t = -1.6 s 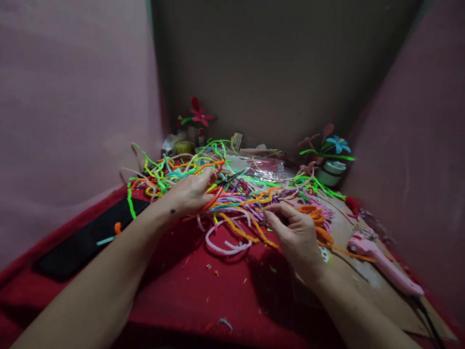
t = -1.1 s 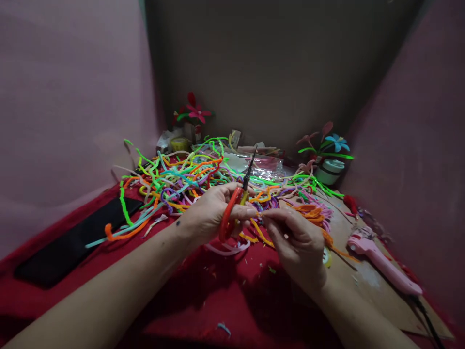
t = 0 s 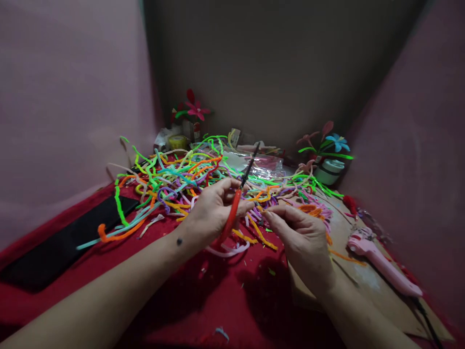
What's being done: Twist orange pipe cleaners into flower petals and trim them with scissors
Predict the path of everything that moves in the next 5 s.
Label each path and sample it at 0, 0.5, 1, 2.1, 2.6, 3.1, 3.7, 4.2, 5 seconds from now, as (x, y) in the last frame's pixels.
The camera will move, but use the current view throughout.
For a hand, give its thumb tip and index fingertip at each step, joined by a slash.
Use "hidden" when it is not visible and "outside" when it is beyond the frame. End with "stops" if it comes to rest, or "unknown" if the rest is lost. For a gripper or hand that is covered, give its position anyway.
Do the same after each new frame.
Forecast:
red-handled scissors: (238, 195) (248, 207) (250, 209) (253, 210) (221, 181) (249, 210) (251, 211) (244, 202) (220, 216)
orange pipe cleaner: (331, 252) (348, 258) (348, 256) (352, 249) (352, 250) (349, 249) (349, 249) (349, 249) (328, 243)
left hand: (255, 207)/(248, 197) (232, 222)/(250, 202) (240, 226)/(252, 211) (245, 233)/(254, 218) (211, 194)/(211, 194) (239, 223)/(249, 210) (241, 228)/(245, 218) (230, 215)/(236, 210) (255, 221)/(250, 231)
right hand: (267, 215)/(262, 220) (288, 202)/(281, 203) (287, 202)/(279, 202) (283, 201)/(283, 209) (279, 201)/(276, 201) (281, 201)/(283, 211) (280, 203)/(278, 211) (279, 205)/(279, 213) (263, 223)/(257, 230)

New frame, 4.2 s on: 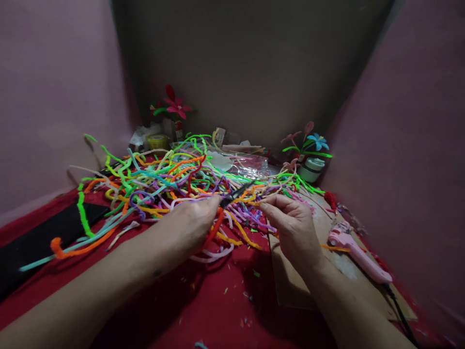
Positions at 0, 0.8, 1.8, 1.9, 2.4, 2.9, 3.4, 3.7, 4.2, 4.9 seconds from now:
red-handled scissors: (223, 205) (189, 223) stops
orange pipe cleaner: (326, 246) (307, 241) (232, 211) (229, 210) (234, 215) (249, 193) (253, 148) (277, 177) (262, 184) (230, 213)
left hand: (211, 218)/(218, 213) (236, 223)/(231, 235) (225, 186)/(230, 192) (221, 183)/(227, 193) (222, 213)/(207, 223) (207, 194)/(198, 203) (200, 179)/(198, 187) (227, 207)/(224, 213) (222, 211)/(216, 218) (223, 217)/(221, 220)
right hand: (261, 205)/(260, 214) (244, 225)/(238, 232) (243, 217)/(239, 226) (239, 217)/(235, 226) (250, 215)/(246, 222) (281, 194)/(275, 201) (288, 188)/(279, 193) (262, 187)/(254, 187) (256, 209)/(260, 207) (234, 223)/(231, 238)

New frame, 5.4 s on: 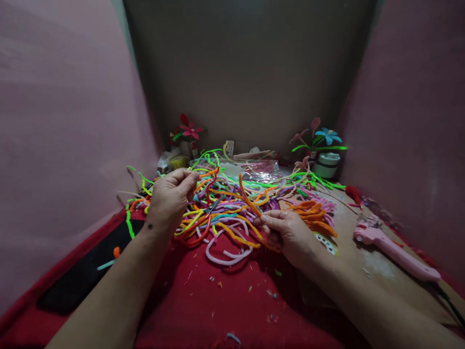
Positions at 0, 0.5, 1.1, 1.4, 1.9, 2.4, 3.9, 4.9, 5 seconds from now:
orange pipe cleaner: (254, 209) (249, 214) (249, 213) (247, 212) (243, 212) (242, 207) (246, 212) (249, 221) (249, 222)
left hand: (201, 177)/(202, 184) (247, 201)/(251, 209) (245, 203)/(249, 206) (245, 200)/(247, 205) (242, 197)/(242, 209) (254, 211)/(246, 225) (251, 210)/(249, 220) (252, 216)/(249, 228) (252, 216)/(249, 227)
right hand: (259, 218)/(256, 224) (254, 224)/(258, 233) (260, 222)/(251, 221) (254, 225)/(251, 226) (252, 225)/(254, 232) (248, 229)/(255, 244) (252, 230)/(262, 246) (254, 227)/(252, 228) (255, 228)/(252, 228)

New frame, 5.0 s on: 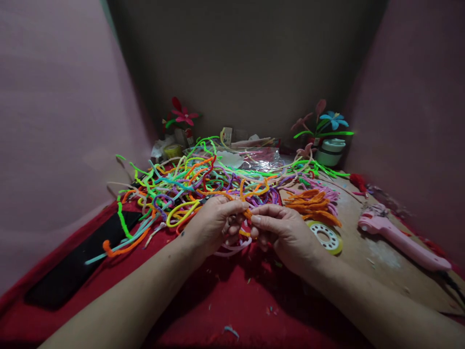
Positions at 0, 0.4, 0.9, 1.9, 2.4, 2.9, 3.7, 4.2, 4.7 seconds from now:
red-handled scissors: hidden hidden hidden (200, 202) (215, 205) (232, 207) (236, 207) (237, 211) (231, 206)
orange pipe cleaner: (246, 212) (245, 214) (248, 212) (267, 191) (266, 192) (271, 193) (270, 193) (270, 194) (267, 199)
left hand: (250, 206)/(247, 218) (245, 204)/(244, 214) (246, 204)/(245, 210) (198, 212)/(199, 206) unknown
right hand: (253, 219)/(250, 218) (251, 222)/(249, 221) (255, 218)/(255, 216) (270, 200)/(270, 197) (271, 200)/(271, 198) (269, 203)/(268, 201) (267, 204)/(266, 204) stops

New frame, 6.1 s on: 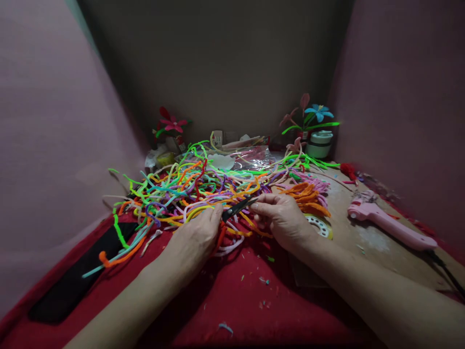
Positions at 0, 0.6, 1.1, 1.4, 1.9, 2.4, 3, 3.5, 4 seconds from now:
red-handled scissors: (226, 214) (224, 211) (226, 213) (211, 204) (188, 199) hidden hidden hidden hidden
orange pipe cleaner: (254, 195) (252, 195) (252, 195) (248, 197) (246, 193) (239, 190) (237, 188) (229, 191) (225, 192)
left hand: (213, 227)/(224, 209) (211, 224)/(222, 200) (212, 225)/(223, 204) (205, 217)/(212, 200) (189, 204)/(188, 203) (243, 191)/(241, 199) (246, 190)/(244, 196) (242, 192)/(239, 204) (243, 198)/(241, 206)
right hand: (250, 207)/(254, 209) (251, 202)/(253, 204) (251, 203)/(253, 206) (252, 200)/(253, 200) (252, 200)/(255, 197) (249, 204)/(249, 203) (248, 204)/(253, 207) (247, 209)/(243, 217) (245, 214)/(249, 228)

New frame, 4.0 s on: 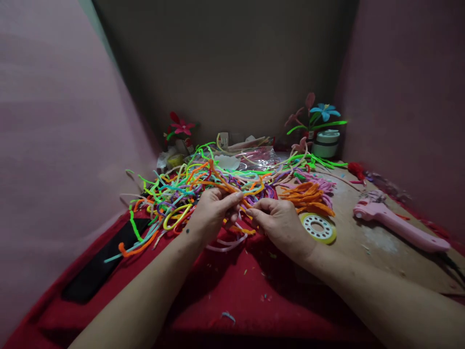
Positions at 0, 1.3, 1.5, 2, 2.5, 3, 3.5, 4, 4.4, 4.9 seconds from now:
orange pipe cleaner: (229, 190) (222, 197) (221, 195) (232, 189) (229, 189) (232, 191) (228, 190) (231, 192) (228, 195) (239, 205)
left hand: (246, 195)/(245, 203) (246, 200)/(243, 203) (245, 200)/(242, 203) (249, 205)/(251, 208) (249, 202)/(250, 207) (248, 205)/(246, 211) (246, 204)/(246, 205) (247, 204)/(246, 207) (234, 191)/(229, 198) (245, 201)/(242, 209)
right hand: (248, 211)/(251, 224) (248, 205)/(258, 206) (249, 206)/(259, 207) (248, 208)/(259, 207) (244, 210)/(250, 211) (241, 214)/(239, 226) (246, 212)/(244, 218) (243, 216)/(249, 221) (241, 219)/(253, 221) (244, 215)/(243, 218)

